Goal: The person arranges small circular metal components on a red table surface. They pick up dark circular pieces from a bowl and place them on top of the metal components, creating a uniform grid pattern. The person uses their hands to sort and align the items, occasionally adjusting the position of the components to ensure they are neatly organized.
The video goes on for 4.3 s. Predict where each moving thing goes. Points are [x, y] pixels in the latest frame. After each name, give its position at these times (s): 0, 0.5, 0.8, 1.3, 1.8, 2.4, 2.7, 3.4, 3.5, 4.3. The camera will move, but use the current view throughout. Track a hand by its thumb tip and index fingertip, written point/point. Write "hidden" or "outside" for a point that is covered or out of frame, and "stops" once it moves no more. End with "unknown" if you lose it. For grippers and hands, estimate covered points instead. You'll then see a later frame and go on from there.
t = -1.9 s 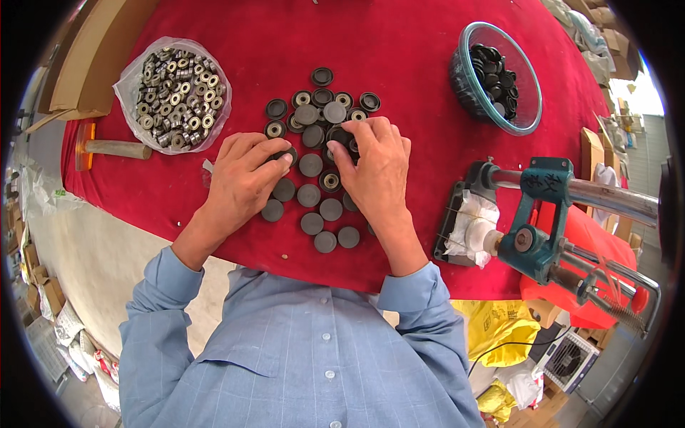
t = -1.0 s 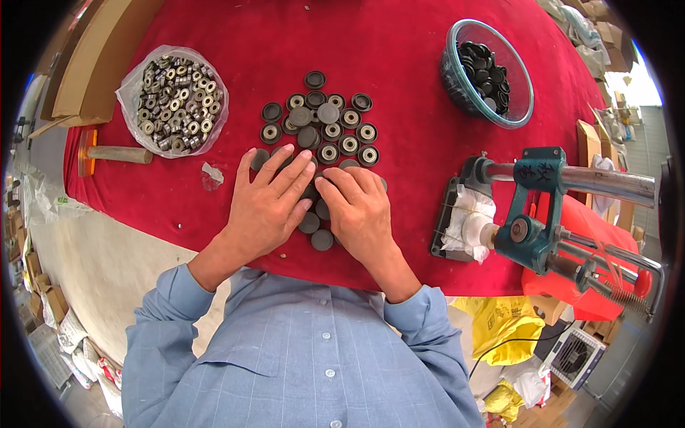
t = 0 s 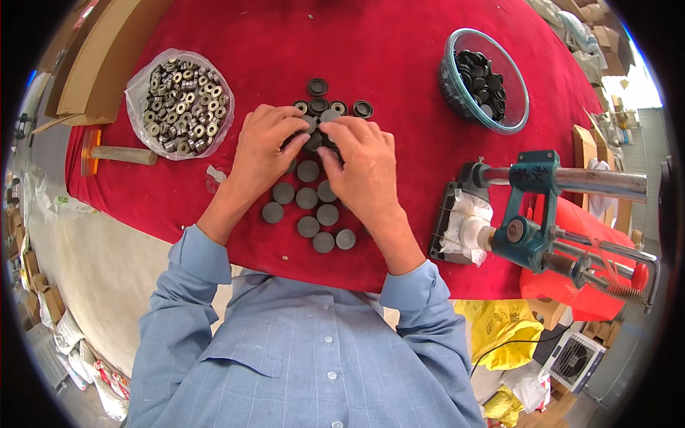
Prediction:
dark round cap: [276, 116] [276, 116] [276, 116] [276, 116] [276, 116] [276, 118] [282, 121] [296, 129] stops
dark round cap: [363, 109] [363, 109] [363, 109] [363, 109] [363, 109] [363, 109] [363, 109] [380, 136] [384, 149] [369, 162]
dark round cap: [330, 118] [330, 118] [330, 118] [327, 124] [331, 157] [327, 158] stops
dark round cap: [307, 124] [271, 139] [274, 137] [281, 139] [281, 141] [276, 144] stops
left hand: [299, 136]/[300, 121] [267, 151]/[263, 135] [271, 151]/[270, 134] [274, 165]/[281, 143] [273, 156]/[276, 138] [272, 128]/[270, 112] [285, 133]/[292, 119] [290, 149]/[297, 132] [290, 150]/[297, 133] [290, 144]/[292, 128]
right hand: [327, 152]/[325, 129] [319, 168]/[316, 146] [322, 160]/[317, 142] [328, 134]/[325, 116] [334, 171]/[331, 153] [341, 182]/[334, 155] [388, 139]/[388, 115] [380, 137]/[385, 122] [383, 150]/[388, 134] [375, 188]/[370, 164]

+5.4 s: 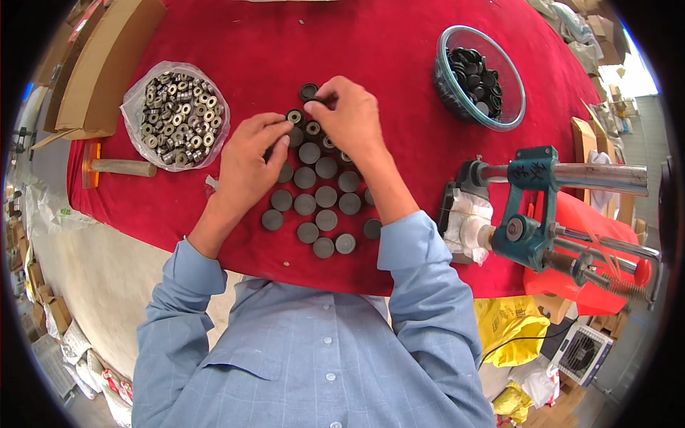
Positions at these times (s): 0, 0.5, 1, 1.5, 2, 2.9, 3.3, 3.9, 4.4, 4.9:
dark round cap: [309, 92] [310, 92] [295, 91] [294, 117] [298, 116] [307, 114] [300, 115] stops
dark round cap: [293, 136] [305, 139] [320, 144] stops
dark round cap: [319, 104] [348, 153] [345, 156] [345, 155] [350, 158] hidden hidden hidden hidden hidden
dark round cap: hidden hidden hidden hidden hidden hidden [359, 76] [348, 80] [312, 119] [321, 131]
left hand: [285, 140]/[290, 123] [311, 102]/[309, 81] [299, 97]/[298, 80] [290, 127]/[293, 112] [293, 151]/[299, 125] [303, 159]/[304, 114] [293, 143]/[289, 101] [345, 91]/[355, 71] [321, 125]/[321, 110] [312, 152]/[321, 133]
right hand: [312, 105]/[325, 97] [354, 160]/[351, 152] [350, 182]/[346, 165] [351, 180]/[346, 163] [403, 139]/[404, 114] [465, 57]/[467, 55] [385, 86]/[392, 72] [446, 77]/[457, 67] [437, 78]/[437, 63] [386, 141]/[386, 130]

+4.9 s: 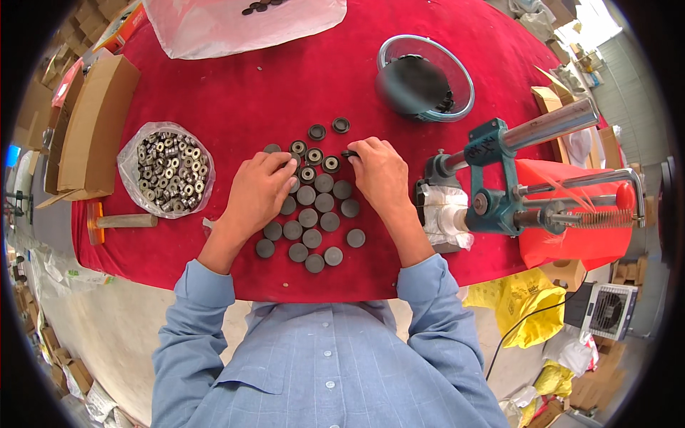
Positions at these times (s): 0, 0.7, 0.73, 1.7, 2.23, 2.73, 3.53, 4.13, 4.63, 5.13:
dark round cap: [317, 133] [317, 133] [317, 133] [293, 130] [292, 152] [292, 149] hidden hidden hidden [292, 151]
dark round cap: [340, 125] [340, 125] [340, 125] [339, 125] [337, 137] [314, 157] stops
dark round cap: [349, 154] [328, 159] [327, 160] [333, 168] [333, 168] [333, 168] [333, 168] [333, 168] [333, 168] hidden
left hand: [290, 182]/[294, 163] [290, 190]/[295, 167] [289, 189]/[295, 166] [296, 135]/[297, 118] [287, 153]/[291, 144] [276, 167]/[291, 151] [282, 173]/[298, 151] [283, 173]/[300, 150] [280, 176]/[302, 149] [260, 251]/[255, 224]
right hand: [353, 158]/[351, 148] [339, 177]/[332, 163] [338, 179]/[332, 164] [344, 130]/[351, 113] [334, 142]/[340, 133] [321, 155]/[318, 148] [321, 181]/[317, 158] [410, 85]/[403, 73] [414, 78]/[416, 77] [316, 171]/[313, 165]

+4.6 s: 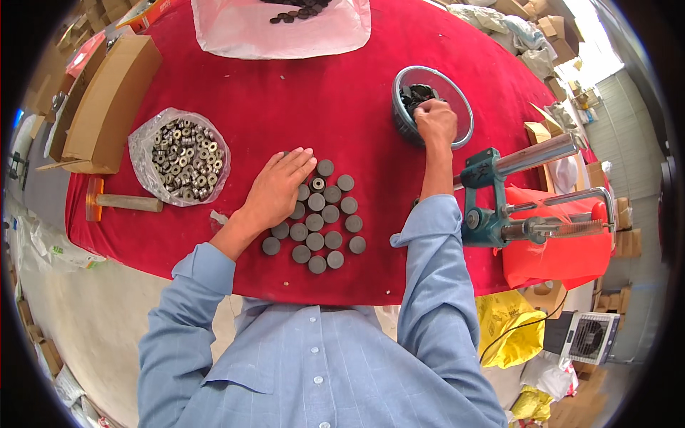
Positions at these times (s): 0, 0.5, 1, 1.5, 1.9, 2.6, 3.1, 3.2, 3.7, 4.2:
dark round cap: [287, 183] [287, 183] [287, 183] [287, 183] [287, 183] [279, 182] [275, 175] stops
dark round cap: [332, 194] hidden hidden hidden hidden [333, 195] [329, 178] stops
dark round cap: hidden hidden hidden hidden hidden [315, 193] [312, 175] stops
dark round cap: [316, 201] [316, 201] [316, 201] [316, 201] [316, 201] [311, 211] [305, 192] stops
dark round cap: [300, 192] [300, 192] [300, 192] [300, 192] [300, 192] [297, 188] [292, 170] stops
dark round cap: hidden [300, 176] [300, 176] [300, 176] [300, 176] [295, 170] [285, 156] stops
dark round cap: hidden [305, 159] [305, 159] [305, 159] [305, 159] [304, 156] [299, 144] stops
dark round cap: [345, 183] hidden hidden hidden hidden [345, 182] [342, 168] stops
dark round cap: hidden [318, 179] [317, 181] [316, 183] [316, 184] [314, 175] [307, 159] stops
left hand: [289, 182]/[313, 159] [264, 250]/[264, 222] [273, 258]/[271, 234] [270, 259]/[270, 236] [272, 254]/[270, 229] [297, 256]/[264, 200] [282, 242]/[248, 192] [279, 240]/[249, 191] [311, 214]/[306, 174] [305, 199]/[306, 169]
right hand: [420, 107]/[421, 106] [325, 181]/[324, 174] [322, 186]/[321, 183] [325, 197]/[318, 187] [333, 197]/[322, 183] [308, 263]/[341, 195] [329, 240]/[364, 185] [343, 237]/[374, 190] [366, 222]/[375, 200] [366, 221]/[373, 203]

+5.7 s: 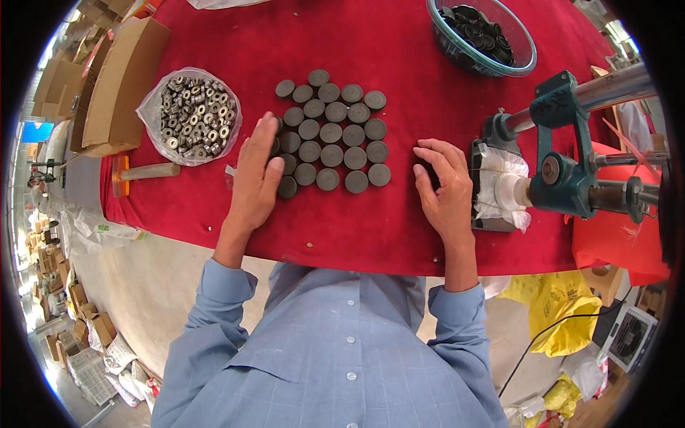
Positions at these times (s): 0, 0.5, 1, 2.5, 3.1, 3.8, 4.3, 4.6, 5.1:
left hand: [276, 159]/[274, 120] [287, 218]/[290, 188] [290, 221]/[291, 186] [323, 160]/[313, 120] [321, 153]/[309, 112] [314, 137]/[296, 99] [332, 138]/[319, 100] [333, 142]/[324, 108] [309, 137]/[305, 96]
right hand: [419, 167]/[419, 151] [420, 171]/[418, 154] [419, 172]/[418, 154] [418, 176]/[416, 158] [417, 177]/[416, 158] [426, 181]/[422, 163] [425, 170]/[424, 154] [426, 175]/[424, 160] [423, 176]/[419, 156]

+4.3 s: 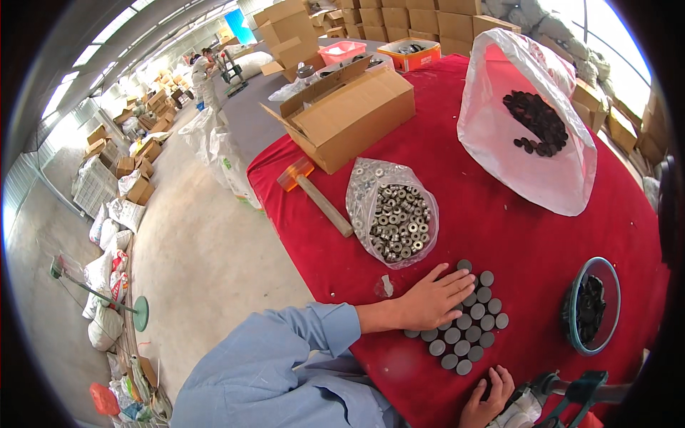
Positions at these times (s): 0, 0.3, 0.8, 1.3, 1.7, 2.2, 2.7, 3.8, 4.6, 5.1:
left hand: [455, 314]/[470, 284] [453, 317]/[468, 292] [447, 305]/[469, 279] [405, 321]/[420, 275] [400, 333]/[419, 286] [399, 332]/[417, 288] [400, 329]/[420, 288] [399, 332]/[418, 291] [428, 319]/[455, 302] [448, 322]/[464, 314]
right hand: [484, 378]/[492, 369] [481, 382]/[489, 372] [479, 381]/[490, 369] [495, 345]/[510, 325] [492, 350]/[497, 330] [476, 348]/[479, 334] [490, 361]/[505, 344] [439, 346]/[447, 332] [497, 358]/[506, 346] [479, 356]/[487, 335]

